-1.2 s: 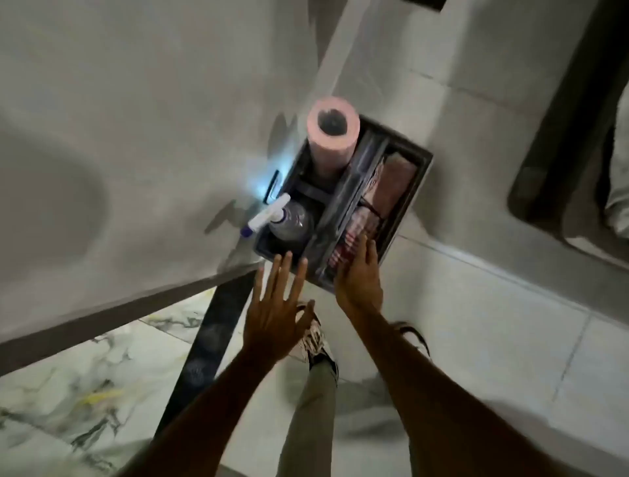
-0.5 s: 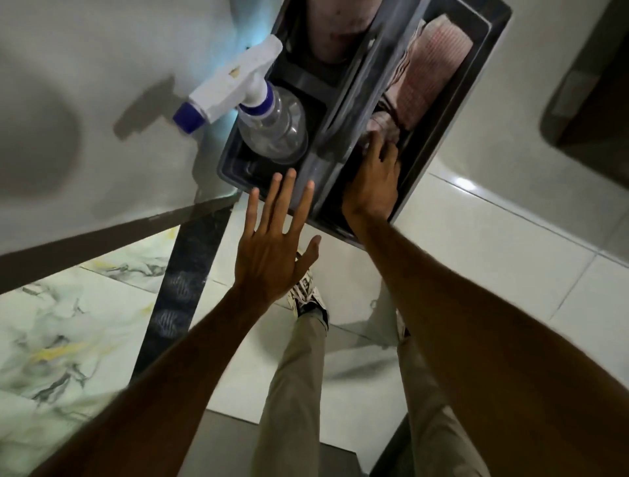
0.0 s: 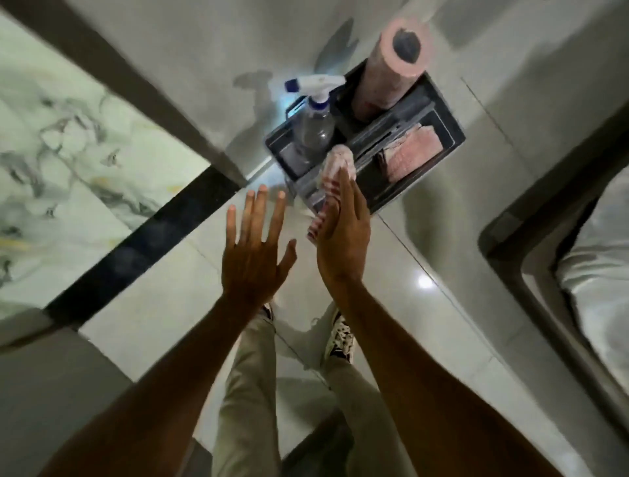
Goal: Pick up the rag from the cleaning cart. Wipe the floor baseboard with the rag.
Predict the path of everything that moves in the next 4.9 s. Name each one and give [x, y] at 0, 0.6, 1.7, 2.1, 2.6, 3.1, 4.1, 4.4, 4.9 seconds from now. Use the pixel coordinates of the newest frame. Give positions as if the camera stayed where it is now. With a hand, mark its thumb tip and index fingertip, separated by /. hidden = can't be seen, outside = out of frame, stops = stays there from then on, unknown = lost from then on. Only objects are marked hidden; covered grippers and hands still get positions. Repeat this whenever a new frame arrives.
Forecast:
pink and white striped rag: [333, 182] [141, 257] [184, 211] [186, 199] [188, 202] [177, 218] [145, 248] [141, 227] [125, 243]
left hand: [295, 236]/[274, 195] [135, 334]/[106, 312] [200, 261]/[184, 246] [200, 260]/[184, 245] [193, 267]/[180, 254] [187, 273]/[170, 262] [167, 289]/[147, 286] [161, 294]/[140, 292] [156, 295]/[134, 297]
right hand: [314, 211]/[344, 172] [144, 274]/[140, 237] [189, 225]/[182, 209] [192, 212]/[184, 196] [191, 218]/[185, 200] [183, 232]/[174, 216] [158, 259]/[143, 248] [145, 242]/[137, 225] [133, 257]/[121, 241]

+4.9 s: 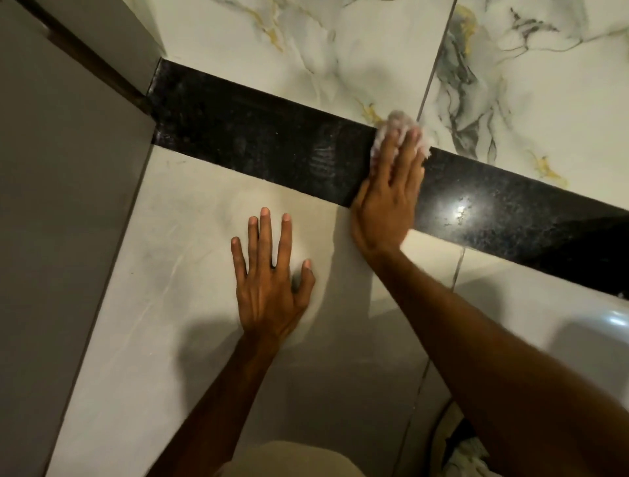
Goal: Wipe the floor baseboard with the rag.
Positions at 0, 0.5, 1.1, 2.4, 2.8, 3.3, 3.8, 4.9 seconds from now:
pink and white striped rag: [398, 141] [371, 141] [282, 114] [212, 95] [212, 102] [325, 147] [433, 179] outside
left hand: [305, 256]/[280, 216] [285, 252]/[258, 213] [257, 242]/[229, 204] [235, 239]/[195, 214] [236, 238]/[199, 210] [264, 240]/[241, 203] [346, 263]/[338, 216] [447, 297]/[467, 252]
right hand: [372, 171]/[399, 131] [350, 173]/[372, 132] [277, 154]/[280, 107] [216, 132]/[203, 81] [222, 141]/[206, 88] [328, 187]/[323, 142] [421, 216]/[432, 173] [597, 220]/outside

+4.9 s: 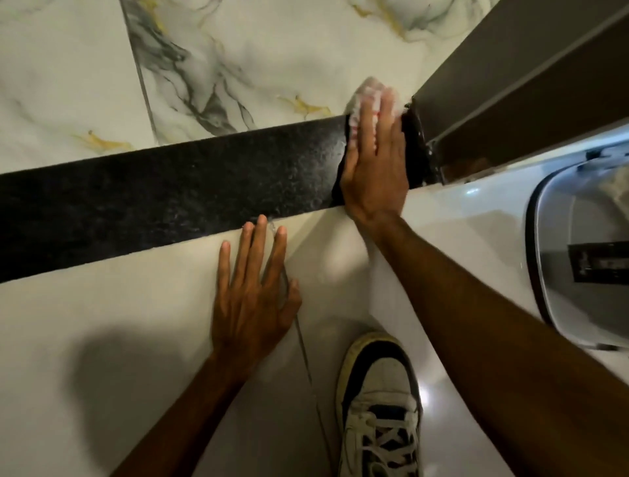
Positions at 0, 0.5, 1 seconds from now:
pink and white striped rag: [374, 110] [349, 126] [570, 264]
left hand: [287, 277]/[273, 228] [288, 280]/[276, 228] outside/[241, 389]
right hand: [357, 136]/[379, 97] [326, 156]/[356, 116] [598, 347]/[555, 238]

